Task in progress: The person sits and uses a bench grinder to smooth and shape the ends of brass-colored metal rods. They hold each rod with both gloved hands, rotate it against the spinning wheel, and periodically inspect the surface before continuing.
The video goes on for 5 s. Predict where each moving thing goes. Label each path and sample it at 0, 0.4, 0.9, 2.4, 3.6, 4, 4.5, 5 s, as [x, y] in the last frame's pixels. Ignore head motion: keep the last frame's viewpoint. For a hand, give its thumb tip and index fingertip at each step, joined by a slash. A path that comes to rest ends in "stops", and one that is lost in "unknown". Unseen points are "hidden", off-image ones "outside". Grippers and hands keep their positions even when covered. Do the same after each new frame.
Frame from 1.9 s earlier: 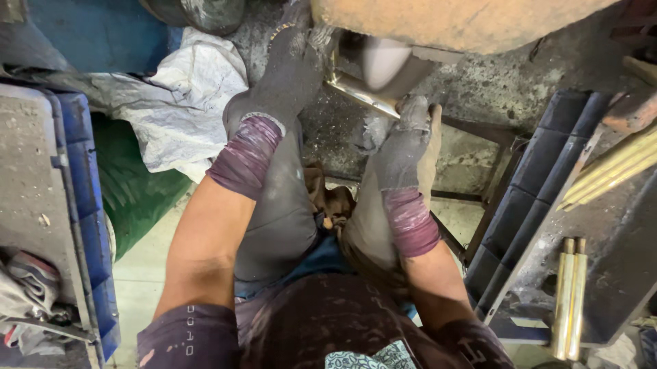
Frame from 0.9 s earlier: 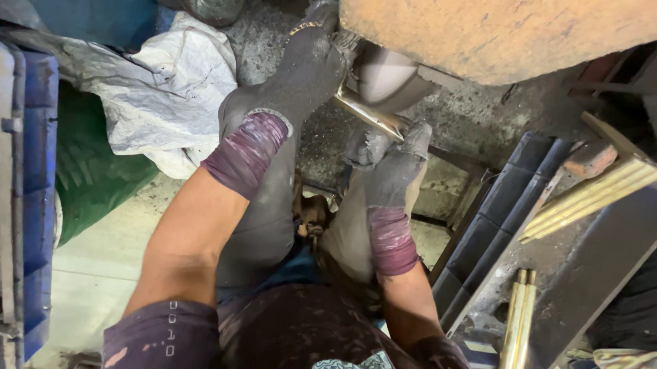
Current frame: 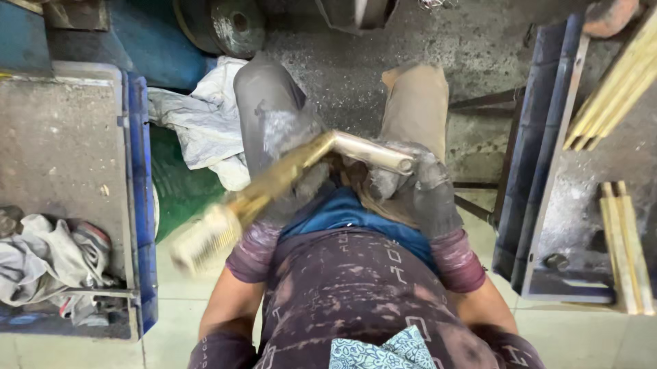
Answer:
bent brass rod with threaded end: [282, 174] [324, 239] [313, 174] [298, 26] [285, 9] [290, 2] [313, 55] [318, 58]
left hand: [324, 165]/[326, 139] [349, 182]/[364, 159] [316, 118]/[331, 98] [316, 35]/[315, 25] [304, 33]/[301, 24] [299, 29]/[294, 18] [302, 11]/outside [293, 52]/[308, 21]
right hand: [407, 159]/[394, 148] [428, 164]/[420, 151] [416, 70]/[381, 79] [386, 31]/[368, 42] [366, 25]/[403, 40] [381, 11]/[396, 35] [374, 67]/[351, 66] [395, 43]/[364, 43]

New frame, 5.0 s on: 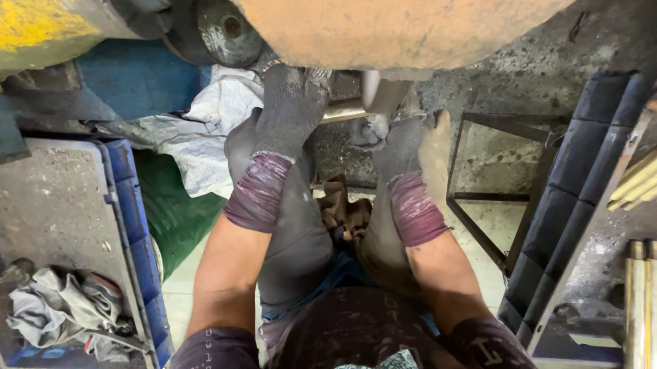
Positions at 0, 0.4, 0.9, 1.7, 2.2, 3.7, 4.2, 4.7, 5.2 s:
bent brass rod with threaded end: [337, 111] [343, 105] [307, 176] outside [282, 333] [336, 115] [319, 119] [329, 116] [314, 125]
left hand: [307, 101]/[323, 63] [322, 81]/[326, 57] [332, 210]/[339, 189] [327, 326]/[321, 317] [340, 325]/[335, 319] [319, 78]/[323, 66] [303, 77]/[308, 52] [316, 73]/[313, 52] [312, 79]/[330, 53]
right hand: [432, 100]/[393, 89] [422, 84]/[395, 87] [415, 185]/[389, 198] [404, 316]/[404, 299] [429, 294]/[408, 271] [407, 91]/[381, 97] [401, 85]/[380, 104] [404, 84]/[376, 94] [410, 100]/[392, 102]

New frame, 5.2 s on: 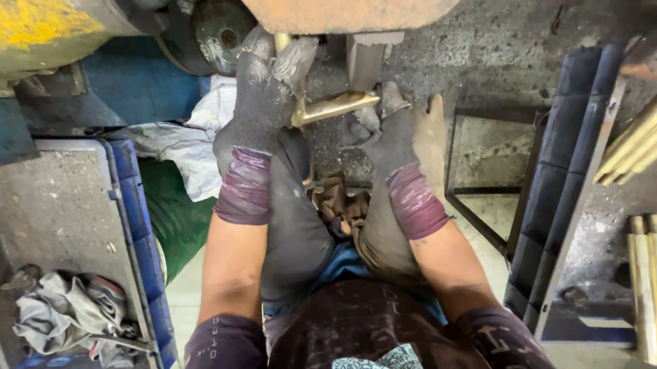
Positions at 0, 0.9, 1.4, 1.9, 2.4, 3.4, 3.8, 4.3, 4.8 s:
bent brass rod with threaded end: [301, 111] [306, 113] [332, 261] [497, 311] [515, 335] [384, 276] [421, 250] [434, 196] [414, 133]
left hand: [296, 65]/[310, 36] [287, 57]/[274, 43] [371, 264]/[369, 242] [406, 261]/[426, 239] [409, 234]/[443, 211] [298, 248]/[296, 238] [340, 308]/[287, 260] [409, 183]/[410, 160] [381, 110]/[383, 103]
right hand: [392, 85]/[375, 88] [383, 76]/[362, 91] [424, 219]/[378, 226] [462, 246]/[401, 230] [499, 251]/[423, 220] [397, 295]/[412, 289] [448, 262]/[455, 254] [443, 195]/[442, 181] [433, 140]/[436, 135]

